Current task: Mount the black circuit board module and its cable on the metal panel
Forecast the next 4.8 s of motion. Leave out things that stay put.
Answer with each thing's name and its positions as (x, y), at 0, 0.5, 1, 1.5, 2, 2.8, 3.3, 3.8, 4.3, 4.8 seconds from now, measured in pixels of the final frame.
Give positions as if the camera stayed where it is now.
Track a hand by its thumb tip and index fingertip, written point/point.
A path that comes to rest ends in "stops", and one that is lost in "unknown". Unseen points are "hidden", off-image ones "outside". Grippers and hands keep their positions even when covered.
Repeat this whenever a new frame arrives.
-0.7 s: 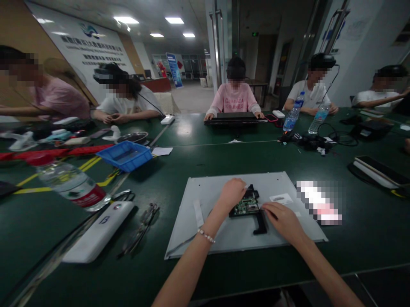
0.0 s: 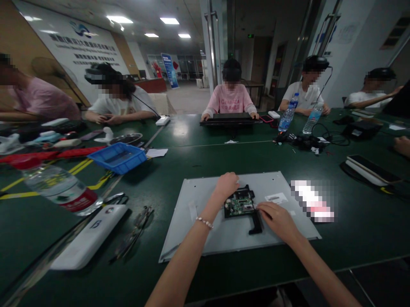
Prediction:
long white tape strip: (193, 213) (193, 213) (193, 213) (193, 213) (193, 213) (193, 213) (195, 215) (201, 209) (208, 216) (204, 213)
left hand: (239, 183)/(237, 183) (230, 197)/(230, 183) (234, 219)/(232, 186) (234, 219)/(231, 185) (235, 218)/(230, 186) (205, 193)/(205, 188) (193, 207)/(197, 204) (199, 199)/(199, 201) (204, 204)/(205, 206) (199, 200)/(201, 193)
right hand: (264, 212)/(256, 208) (260, 199)/(254, 195) (238, 184)/(238, 184) (242, 185)/(242, 187) (242, 189)/(243, 192) (247, 186)/(243, 186) (240, 194)/(236, 194) (234, 201)/(228, 200) (222, 217)/(214, 210) (214, 240)/(209, 233)

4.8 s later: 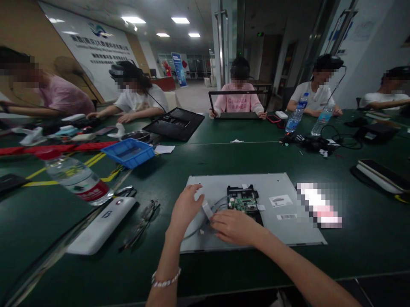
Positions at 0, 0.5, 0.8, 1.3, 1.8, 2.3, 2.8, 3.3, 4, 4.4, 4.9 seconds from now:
small white tape piece: (261, 207) (261, 207) (261, 207) (261, 207) (261, 206) (273, 207) stops
left hand: (203, 197)/(205, 190) (207, 223)/(213, 211) (208, 221)/(211, 209) (211, 217)/(210, 208) (217, 227)/(220, 221) (211, 218)/(213, 213) (248, 188)/(248, 190) (243, 183)/(244, 185) (236, 212)/(234, 182) (232, 217)/(233, 183) (234, 215)/(233, 181)
right hand: (217, 236)/(212, 229) (216, 254)/(213, 234) (211, 269)/(210, 232) (234, 235)/(228, 224) (267, 211)/(261, 207) (281, 214)/(273, 205) (280, 216)/(272, 211) (280, 215)/(271, 211) (268, 202)/(261, 196) (244, 187)/(243, 184) (245, 183)/(246, 183)

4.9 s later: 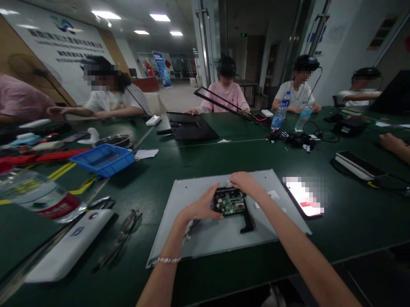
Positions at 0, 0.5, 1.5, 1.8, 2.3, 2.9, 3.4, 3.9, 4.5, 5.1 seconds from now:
short white tape piece: (229, 182) (227, 184) (223, 188) stops
small white tape piece: (257, 206) hidden hidden (259, 207) (252, 202) (247, 207) (247, 204) (246, 204) (246, 205) (251, 207)
left hand: (223, 218)/(221, 183) (223, 221)/(220, 184) (224, 222)/(221, 183) (236, 225)/(241, 192) (235, 216)/(248, 206) (243, 214)/(249, 207) (244, 214)/(250, 205) (244, 215)/(249, 207) (243, 216)/(247, 207) (192, 205)/(194, 194)
right hand: (234, 184)/(235, 184) (228, 186)/(230, 188) (246, 194)/(242, 188) (263, 211)/(258, 204) (259, 207)/(253, 204) (257, 210)/(249, 207) (256, 210)/(249, 206) (256, 211)/(247, 206) (256, 214)/(247, 208) (260, 212)/(253, 206)

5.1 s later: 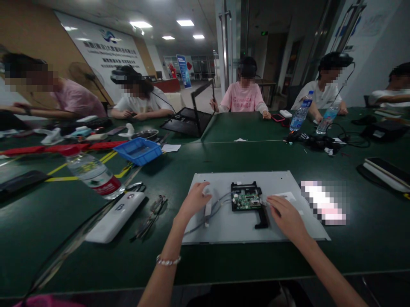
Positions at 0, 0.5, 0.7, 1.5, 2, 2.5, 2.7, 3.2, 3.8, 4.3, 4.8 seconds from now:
long white tape strip: (208, 206) (210, 186) (212, 190) (218, 208) (217, 209) (213, 203) (208, 201) (205, 201) (201, 201) stops
small white tape piece: (265, 202) (263, 201) (263, 201) (263, 201) (263, 201) (261, 199) (264, 197) (271, 199) (273, 199) (273, 199) hidden
left hand: (209, 195)/(211, 185) (207, 183)/(208, 183) (211, 186)/(212, 188) (215, 213)/(219, 208) (218, 214)/(218, 204) (222, 220)/(229, 215) (214, 215)/(221, 211) (219, 205)/(220, 202) (238, 179)/(239, 181) (240, 180)/(239, 179) (241, 208)/(237, 180)
right hand: (273, 208)/(266, 202) (276, 204)/(269, 195) (288, 191)/(287, 179) (224, 240)/(219, 222) (227, 244)/(221, 226) (268, 205)/(261, 200) (273, 204)/(265, 200) (275, 208)/(268, 200) (261, 214)/(250, 202) (261, 214)/(251, 202) (271, 196)/(265, 189)

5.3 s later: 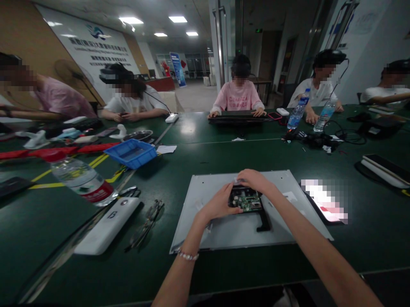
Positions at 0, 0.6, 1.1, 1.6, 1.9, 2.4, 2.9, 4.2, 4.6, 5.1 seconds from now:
long white tape strip: (199, 206) (199, 206) (199, 206) (199, 206) (199, 206) (199, 206) (199, 206) (199, 206) (199, 206) (209, 215)
small white tape piece: hidden hidden hidden hidden hidden (276, 201) (275, 200) (265, 202) stops
left hand: (242, 212)/(239, 183) (242, 212)/(237, 183) (242, 211)/(238, 183) (242, 211)/(237, 183) (242, 212)/(235, 182) (247, 209)/(243, 183) (262, 223)/(265, 205) (270, 221)/(268, 207) (270, 221)/(270, 206) (207, 200)/(205, 187)
right hand: (240, 183)/(237, 182) (242, 181)/(240, 181) (241, 186)/(238, 187) (240, 186)/(237, 187) (239, 186)/(237, 186) (277, 196)/(271, 193) (279, 201)/(275, 200) (271, 209)/(263, 204) (273, 210)/(264, 203) (274, 208)/(267, 202)

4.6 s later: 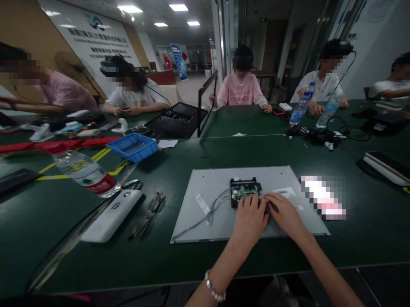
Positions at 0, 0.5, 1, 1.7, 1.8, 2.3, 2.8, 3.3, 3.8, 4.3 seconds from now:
long white tape strip: (202, 204) (206, 208) (204, 207) (213, 206) (213, 205) (212, 203) (217, 207) (211, 200) (214, 195) (210, 196)
left hand: (267, 215)/(267, 201) (206, 194)/(204, 182) (198, 196)/(200, 195) (209, 198)/(209, 189) (209, 201)/(211, 193) (215, 213)/(217, 204) (218, 211)/(216, 199) (223, 216)/(226, 207) (214, 207)/(219, 205) (210, 208)/(213, 208)
right hand: (270, 204)/(262, 198) (271, 203)/(265, 197) (271, 204)/(264, 199) (223, 233)/(216, 215) (221, 236)/(216, 218) (220, 252)/(216, 220) (223, 255)/(220, 225) (270, 205)/(263, 196) (273, 200)/(267, 197) (274, 202)/(268, 197)

